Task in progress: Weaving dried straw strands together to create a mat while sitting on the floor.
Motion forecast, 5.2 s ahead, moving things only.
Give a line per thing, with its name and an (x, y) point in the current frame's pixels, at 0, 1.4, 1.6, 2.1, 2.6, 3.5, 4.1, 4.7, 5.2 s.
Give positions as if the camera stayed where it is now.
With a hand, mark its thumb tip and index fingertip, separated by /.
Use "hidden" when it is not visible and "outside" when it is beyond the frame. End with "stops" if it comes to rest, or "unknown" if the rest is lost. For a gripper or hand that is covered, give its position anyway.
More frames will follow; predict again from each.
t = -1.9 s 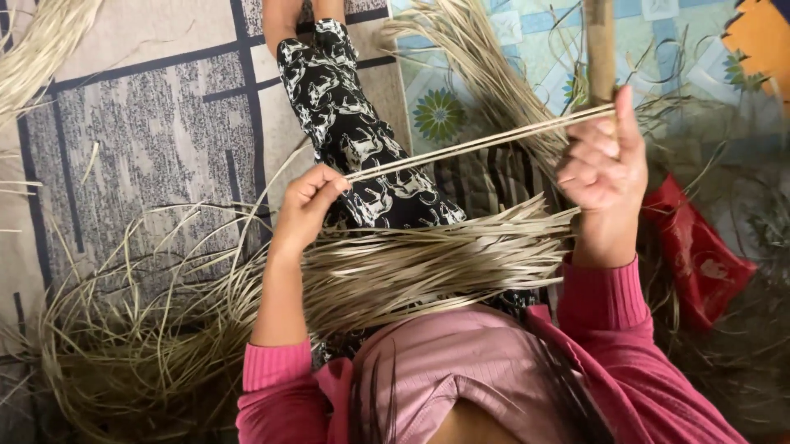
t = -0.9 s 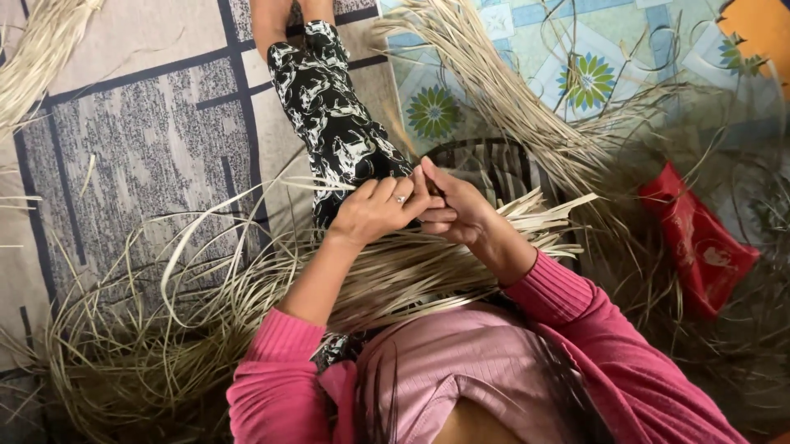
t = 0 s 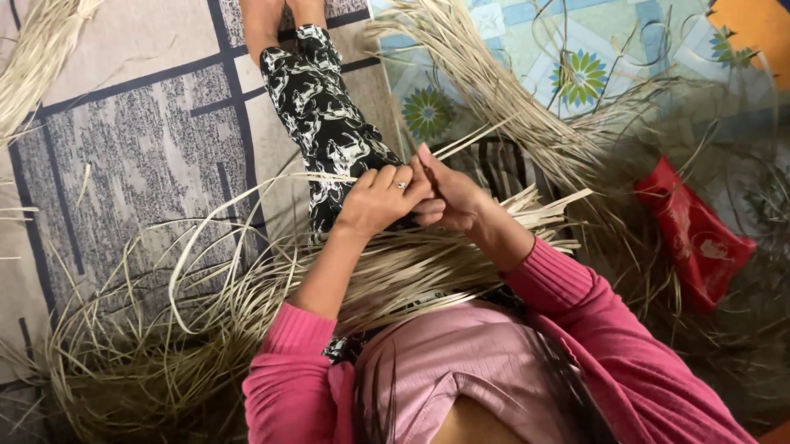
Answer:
flat bamboo scraper: (405, 142) (399, 123) (373, 141) (440, 96) (376, 107) (402, 121) (418, 130) stops
pair of dried straw strands: (339, 179) (396, 192) (398, 186) (397, 182) (427, 154) (273, 165) (358, 189) (345, 172) (353, 183)
left hand: (413, 168)/(415, 169) (384, 200)/(392, 211) (387, 195)/(397, 202) (330, 220)/(339, 225) (391, 179)/(392, 156) (274, 193)/(277, 188) (430, 180)/(428, 177) (348, 189)/(328, 169) (419, 174)/(424, 173)
right hand: (426, 144)/(422, 184) (417, 159)/(426, 186) (393, 194)/(403, 199) (476, 120)/(485, 157) (399, 167)/(392, 163) (639, 91)/(627, 94) (439, 155)/(438, 197) (576, 98)/(590, 115) (437, 151)/(427, 183)

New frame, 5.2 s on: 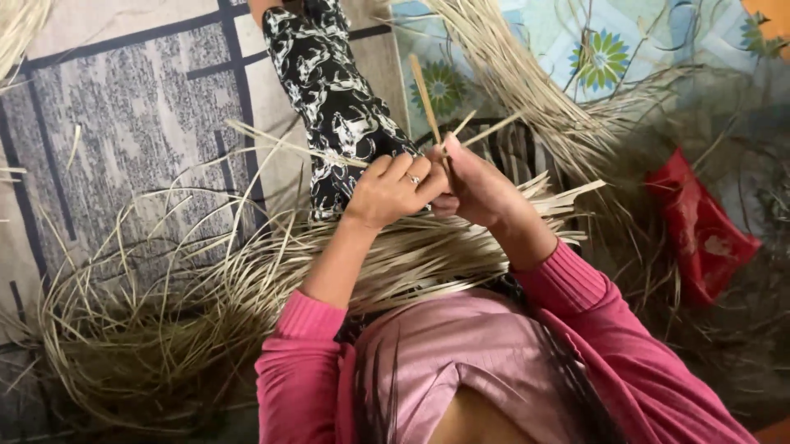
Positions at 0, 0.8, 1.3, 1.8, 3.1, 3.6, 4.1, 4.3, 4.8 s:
flat bamboo scraper: (428, 109) (500, 103) (426, 98) (690, 15) (439, 88) (571, 13) outside (510, 70) (658, 26)
pair of dried straw strands: (358, 164) (378, 112) (464, 134) (331, 117) (451, 144) (431, 131) (196, 66) (318, 153) (446, 159)
left hand: (429, 158)/(434, 157) (358, 133)/(362, 139) (434, 163)/(436, 171) (329, 138)/(335, 141) (425, 164)/(430, 165) (336, 161)/(341, 167) (207, 95)/(212, 101) (397, 109)/(389, 112) (335, 211)/(349, 209)
right hand: (450, 134)/(437, 168) (486, 140)/(503, 141) (449, 138)/(448, 169) (662, 48)/(653, 100) (450, 139)/(453, 146) (591, 58)/(589, 83) (748, 61)/(721, 97) (514, 123)/(501, 126) (623, 66)/(620, 76)

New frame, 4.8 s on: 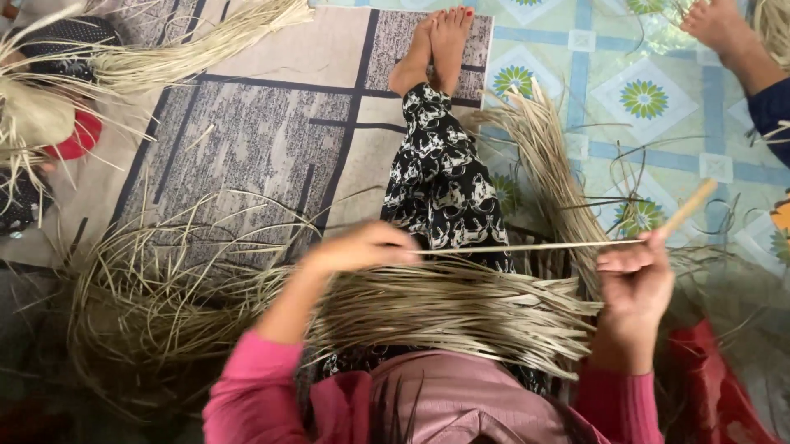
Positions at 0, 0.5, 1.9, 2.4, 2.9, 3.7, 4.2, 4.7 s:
flat bamboo scraper: (683, 212) (571, 192) (604, 224) (597, 260) (534, 237) (534, 246) (594, 214) (589, 215)
pair of dried straw strands: (506, 248) (222, 105) (355, 295) (346, 313) hidden hidden hidden hidden
left hand: (410, 253)/(417, 258) (37, 64)/(67, 82) (69, 345)/(81, 326) (161, 292)/(135, 318) (428, 247)/(438, 238) (493, 258)/(493, 258) (523, 287)/(524, 286) (532, 262)/(526, 261)
right hand: (654, 232)/(651, 236) (589, 206)/(545, 201) (566, 243)/(567, 243) (585, 280)/(589, 277) (539, 270)/(542, 260) (544, 283)/(552, 285) (570, 251)/(563, 253) (563, 255)/(570, 249)

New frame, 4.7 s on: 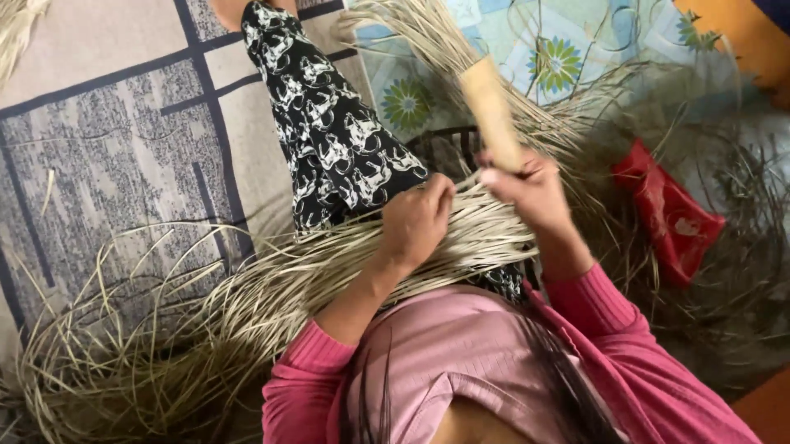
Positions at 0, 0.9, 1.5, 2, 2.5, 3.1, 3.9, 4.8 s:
flat bamboo scraper: (492, 116) (474, 102) (436, 193) hidden hidden hidden hidden hidden
left hand: (454, 193)/(448, 194) (441, 271)/(442, 240) (442, 249)/(450, 232) (443, 205)/(446, 202) (444, 201)/(443, 192) (443, 193)/(446, 195) (442, 198)/(443, 199) (447, 194)/(451, 197)
right hand: (481, 176)/(486, 163) (479, 147)/(486, 132) (450, 209)/(458, 211) (464, 204)/(452, 197) (441, 206)/(424, 194) (453, 163)/(438, 145) (461, 146)/(474, 97) (444, 190)/(424, 178)

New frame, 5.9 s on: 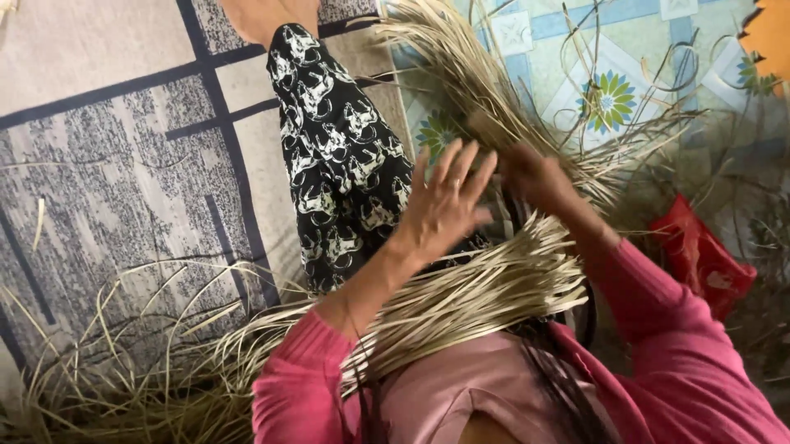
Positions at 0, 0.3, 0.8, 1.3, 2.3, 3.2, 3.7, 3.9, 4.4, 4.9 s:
flat bamboo scraper: (491, 136) (497, 59) (506, 48) (532, 67) (515, 125) (596, 96) (640, 77) (611, 75) (514, 175) (565, 144)
small bunch of dried straw strands: hidden hidden (477, 71) (484, 86) (446, 110) (521, 86) (520, 76) hidden hidden hidden
left hand: (492, 214)/(495, 159) (506, 306)/(518, 262) (508, 304)/(517, 256) (472, 237)/(482, 217) (421, 99)/(434, 84) (505, 105)/(487, 50) (435, 51)/(441, 34) (446, 71)/(424, 37) (444, 152)/(445, 143) (442, 164)/(439, 160)
right hand: (510, 161)/(512, 163) (484, 97)/(490, 88) (487, 77)/(488, 79) (489, 98)/(500, 93) (479, 146)/(492, 133) (540, 108)/(543, 103) (594, 59)/(610, 94) (580, 71)/(573, 68) (533, 189)/(533, 178) (558, 169)/(566, 164)

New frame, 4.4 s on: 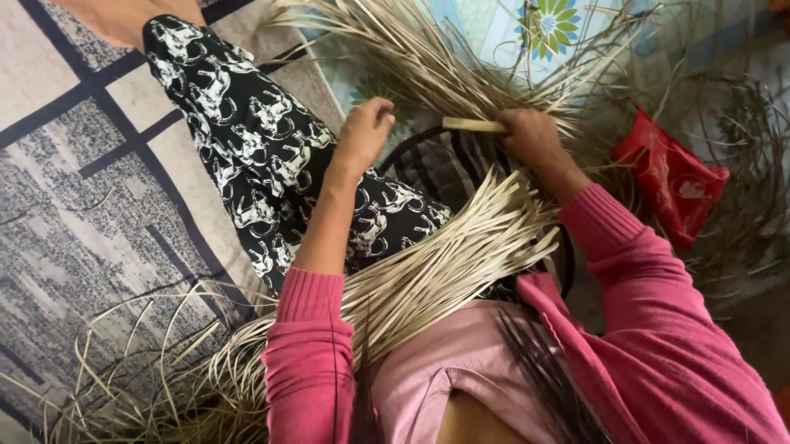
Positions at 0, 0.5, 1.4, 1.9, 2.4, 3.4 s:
flat bamboo scraper: (479, 126) (527, 79) (451, 7) (463, 108) (512, 85) (471, 91)
small bunch of dried straw strands: hidden hidden (416, 29) (363, 99) (334, 116) (281, 135)
left hand: (394, 118)/(394, 108) (396, 132)/(393, 127) (388, 97)/(380, 76) (246, 70)/(268, 75) (289, 108)/(294, 72) outside/(29, 107)
right hand: (501, 137)/(499, 124) (524, 109)/(532, 101) (428, 40)/(426, 45) (469, 131)/(467, 126) (500, 124)/(507, 106) (475, 119)/(475, 111)

